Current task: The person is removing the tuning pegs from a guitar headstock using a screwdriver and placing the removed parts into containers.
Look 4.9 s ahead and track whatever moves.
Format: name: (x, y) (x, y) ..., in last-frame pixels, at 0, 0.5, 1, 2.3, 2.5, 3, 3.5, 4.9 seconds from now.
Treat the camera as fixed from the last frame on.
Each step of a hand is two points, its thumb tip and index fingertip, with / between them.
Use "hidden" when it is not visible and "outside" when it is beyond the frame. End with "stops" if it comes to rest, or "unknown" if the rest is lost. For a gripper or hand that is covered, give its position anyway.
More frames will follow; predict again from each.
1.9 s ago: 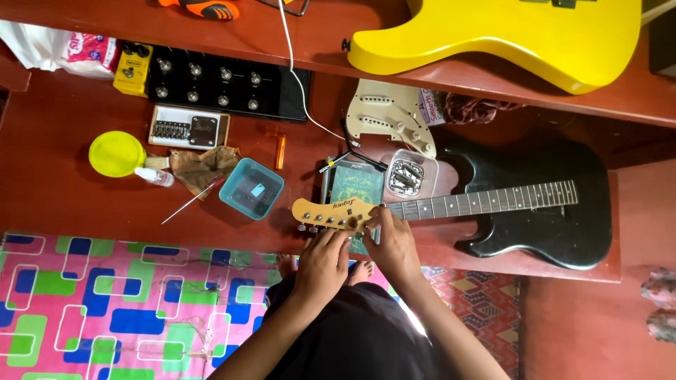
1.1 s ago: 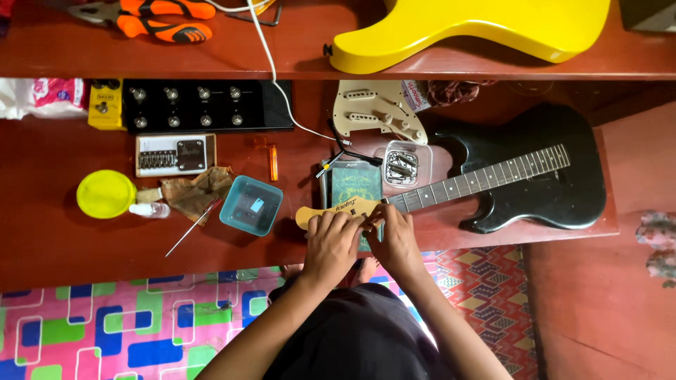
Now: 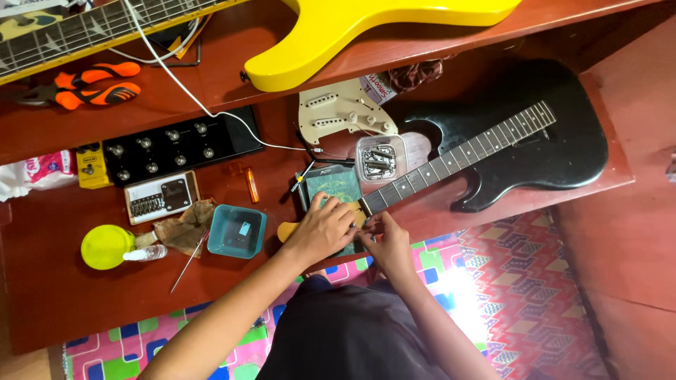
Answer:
small chrome tuning peg: hidden hidden hidden hidden hidden (359, 238) (353, 258) hidden
left hand: (357, 226)/(348, 224) (357, 226)/(350, 225) (357, 228)/(353, 226) (360, 224)/(352, 227) (356, 225)/(351, 226) (347, 245)/(348, 235) (348, 261)/(349, 250) (183, 281)/(199, 269)
right hand: (361, 233)/(367, 226) (357, 237)/(368, 228) (359, 237)/(368, 229) (366, 236)/(371, 230) (365, 235)/(371, 229) (366, 253)/(362, 235) (352, 266)/(350, 256) (252, 231)/(252, 238)

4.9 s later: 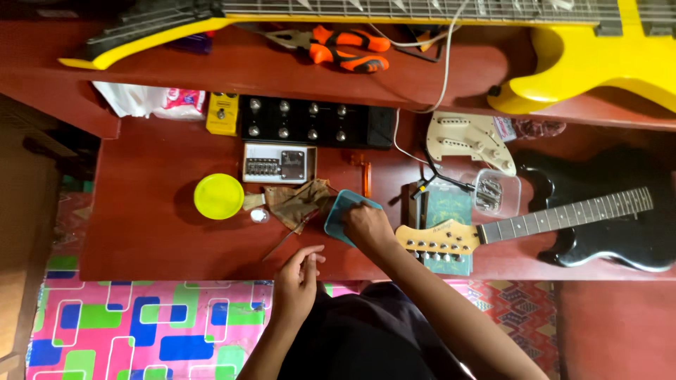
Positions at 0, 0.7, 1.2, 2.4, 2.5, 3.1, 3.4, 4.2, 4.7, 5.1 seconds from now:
guitar neck with wooden headstock: (525, 225) (523, 223) (523, 222) (526, 223) (526, 223) (526, 223) (526, 223) (526, 223) (540, 221) (571, 223)
teal square plastic container: (349, 214) (349, 214) (349, 214) (341, 225) (333, 227) (224, 270) (195, 253) (200, 242) stops
black Y-shaped socket wrench: (436, 175) (436, 175) (436, 175) (436, 175) (436, 175) (436, 175) (436, 175) (430, 175) (423, 173) (476, 222)
left hand: (312, 256)/(322, 248) (461, 264)/(467, 230) (462, 257)/(475, 218) (321, 231)/(317, 238) (314, 235)/(310, 243) (195, 285)/(199, 292) (170, 264)/(172, 272) (405, 217)/(406, 197) (418, 210)/(414, 195) (475, 228)/(467, 213)
right hand: (353, 223)/(352, 229) (469, 269)/(475, 269) (456, 260)/(462, 262) (357, 230)/(354, 235) (348, 233)/(347, 238) (296, 269)/(292, 269) (367, 264)/(366, 267) (455, 187)/(434, 159) (428, 174)/(436, 157) (501, 240)/(501, 235)

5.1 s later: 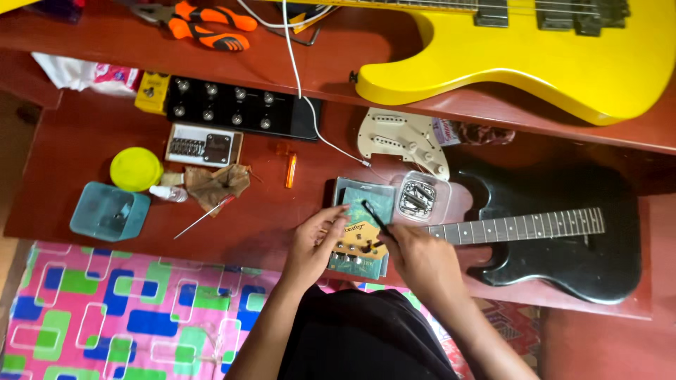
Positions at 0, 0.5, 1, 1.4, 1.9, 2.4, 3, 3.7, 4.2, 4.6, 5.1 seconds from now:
guitar neck with wooden headstock: (467, 232) (451, 237) (443, 237) (446, 244) (459, 251) (461, 240) (447, 242) (459, 244) (462, 245) (469, 247) (478, 249)
black Y-shaped socket wrench: (379, 223) (364, 240) (375, 257) (378, 271) (363, 231) (373, 250) (337, 246) (387, 255) (363, 243) (385, 266) (385, 276)
left hand: (344, 224)/(350, 209) (354, 225)/(356, 231) (352, 224)/(338, 246) (388, 293)/(398, 317) (341, 246)/(331, 259) (350, 212)/(349, 220) (380, 263)/(389, 259) (379, 304)/(372, 296) (367, 242)/(369, 237) (370, 274)/(384, 264) (349, 288)/(381, 284)
right hand: (387, 242)/(391, 237) (391, 254)/(390, 246) (410, 266)/(402, 246) (359, 206)/(344, 199) (382, 257)/(374, 247) (403, 242)/(400, 237) (313, 257)/(325, 229) (408, 231)/(406, 213) (356, 254)/(370, 234) (381, 283)/(377, 247) (384, 282)/(385, 260)

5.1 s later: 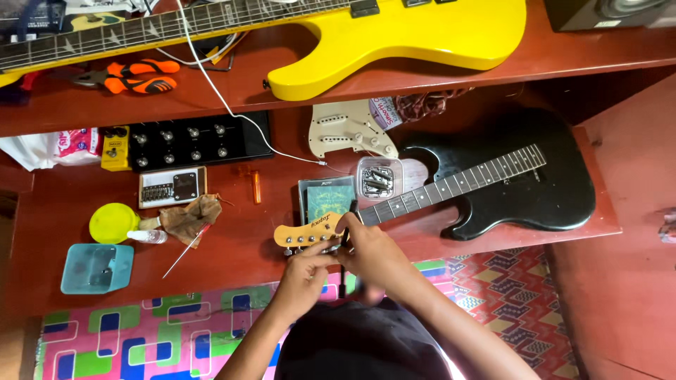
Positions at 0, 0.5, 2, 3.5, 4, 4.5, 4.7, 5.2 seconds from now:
guitar neck with wooden headstock: (414, 199) (403, 203) (393, 204) (416, 194) (404, 192) (402, 191) (402, 190) (390, 176)
black Y-shaped socket wrench: (344, 248) (322, 230) (245, 231) stops
left hand: (320, 270)/(347, 259) (341, 235)/(339, 224) (244, 236)/(241, 233) (335, 234)/(334, 229) (331, 238)/(327, 230) (327, 240)/(321, 235) (326, 241)/(324, 234) (320, 236)/(324, 236)
right hand: (345, 253)/(341, 234) (352, 249)/(330, 232) (334, 258)/(338, 257) (336, 245)/(359, 210) (329, 253)/(354, 229) (329, 253)/(352, 226) (330, 253)/(352, 226) (329, 253)/(349, 215)

